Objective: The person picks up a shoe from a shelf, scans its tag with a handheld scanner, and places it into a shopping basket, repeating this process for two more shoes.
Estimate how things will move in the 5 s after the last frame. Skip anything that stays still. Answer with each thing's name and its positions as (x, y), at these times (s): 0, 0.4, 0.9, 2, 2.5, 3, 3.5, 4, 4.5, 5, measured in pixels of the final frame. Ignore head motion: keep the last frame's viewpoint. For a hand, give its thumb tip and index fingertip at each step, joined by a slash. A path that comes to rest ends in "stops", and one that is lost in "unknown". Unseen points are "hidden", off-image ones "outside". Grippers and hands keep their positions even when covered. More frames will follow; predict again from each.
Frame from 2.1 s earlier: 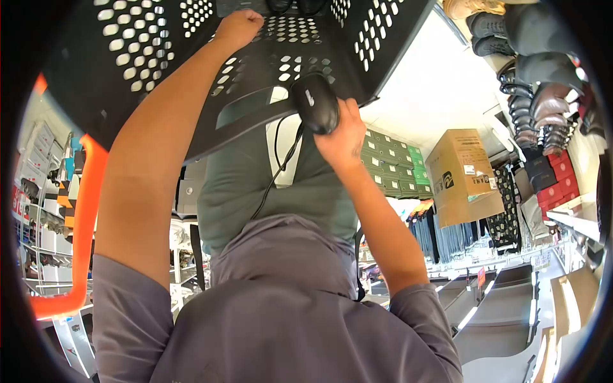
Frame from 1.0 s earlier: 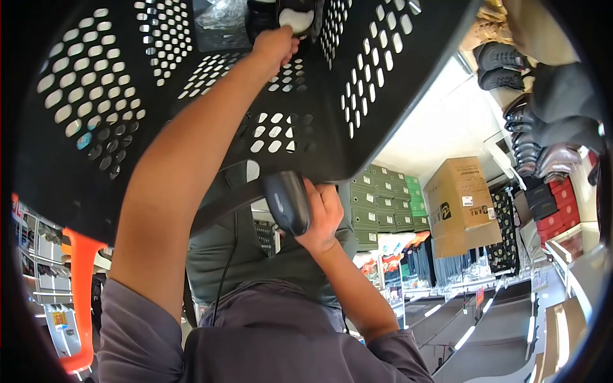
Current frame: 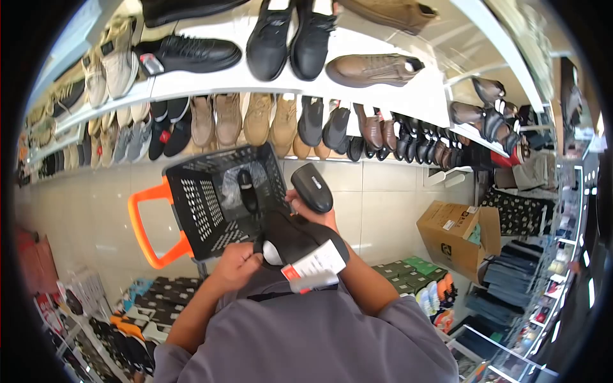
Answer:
black handheld barcode scanner: (312, 188) (321, 197) (326, 187) (363, 241) (427, 258) (483, 246) (486, 232) (486, 185) (470, 139) (466, 110)
black leather loafer with price tag: (299, 240) (323, 254) (324, 239) (294, 263) (406, 282) (466, 260) (457, 239) (460, 185) (458, 120) (458, 100)
left hand: (260, 256)/(257, 260) (292, 276)/(286, 270) (330, 262)/(336, 245) (296, 279)/(307, 264) (386, 292)/(395, 277) (440, 252)/(437, 246) (431, 237)/(423, 228) (438, 200)/(427, 171) (436, 148)/(424, 121) (449, 114)/(441, 97)
right hand: (294, 202)/(294, 191) (304, 213)/(306, 202) (315, 207)/(312, 198) (336, 260)/(347, 226) (394, 287)/(408, 244) (472, 260)/(472, 230) (482, 238)/(476, 217) (483, 188)/(476, 170) (462, 140)/(462, 131) (458, 114)/(457, 113)

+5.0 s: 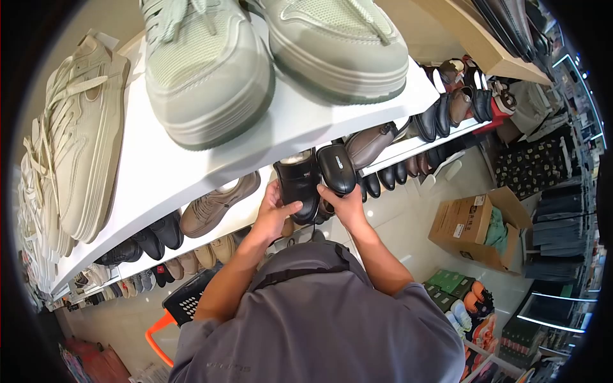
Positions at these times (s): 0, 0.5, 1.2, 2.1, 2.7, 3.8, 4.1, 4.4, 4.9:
black handheld barcode scanner: (336, 169) (335, 175) (339, 178) (336, 236) (303, 283) (242, 293) (250, 298) stops
black leather loafer with price tag: (298, 182) (311, 168) (319, 147) (313, 139) stops
left hand: (301, 204)/(290, 179) (321, 169)/(310, 154) (319, 173)/(301, 157) (271, 317)/(273, 322) (270, 331)/(272, 330) (234, 310)/(238, 310) (239, 308)/(243, 309) (230, 305)/(232, 306) (243, 286)/(246, 289)
right hand: (319, 189)/(323, 184) (328, 193)/(333, 176) (334, 193)/(339, 178) (341, 247)/(346, 243) (312, 290)/(308, 280) (247, 293)/(241, 289) (256, 303)/(249, 295) stops

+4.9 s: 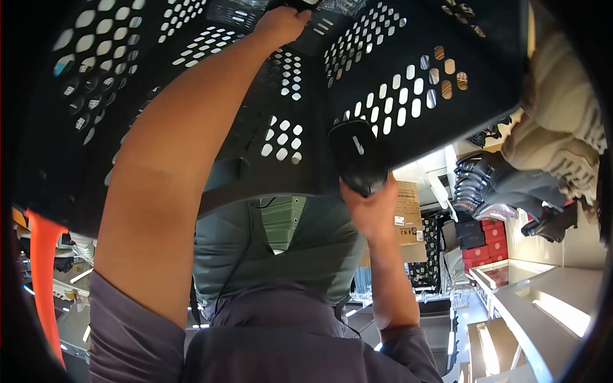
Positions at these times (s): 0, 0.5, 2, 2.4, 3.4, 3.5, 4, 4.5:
black handheld barcode scanner: (358, 156) (355, 158) outside outside (400, 374) (397, 373) outside (394, 376)
black leather loafer: (292, 4) (305, 4) outside outside outside outside outside outside
left hand: (308, 17)/(296, 22) (296, 7)/(294, 18) outside outside outside outside outside outside
right hand: (345, 179)/(359, 162) (343, 182)/(356, 160) outside outside (385, 378)/(393, 375) (383, 377)/(389, 373) outside (379, 380)/(389, 377)

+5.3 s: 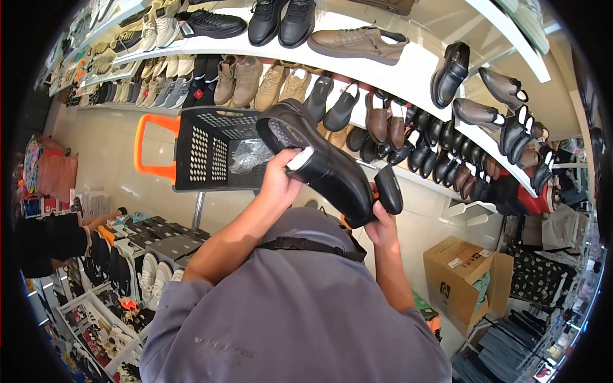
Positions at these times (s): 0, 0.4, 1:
black handheld barcode scanner: (388, 191) (372, 175) (370, 176)
left hand: (294, 151)/(304, 148) (308, 159)/(319, 144) (296, 175)/(291, 168)
right hand: (376, 205)/(372, 182) (373, 212)/(354, 163) (365, 210)/(356, 170)

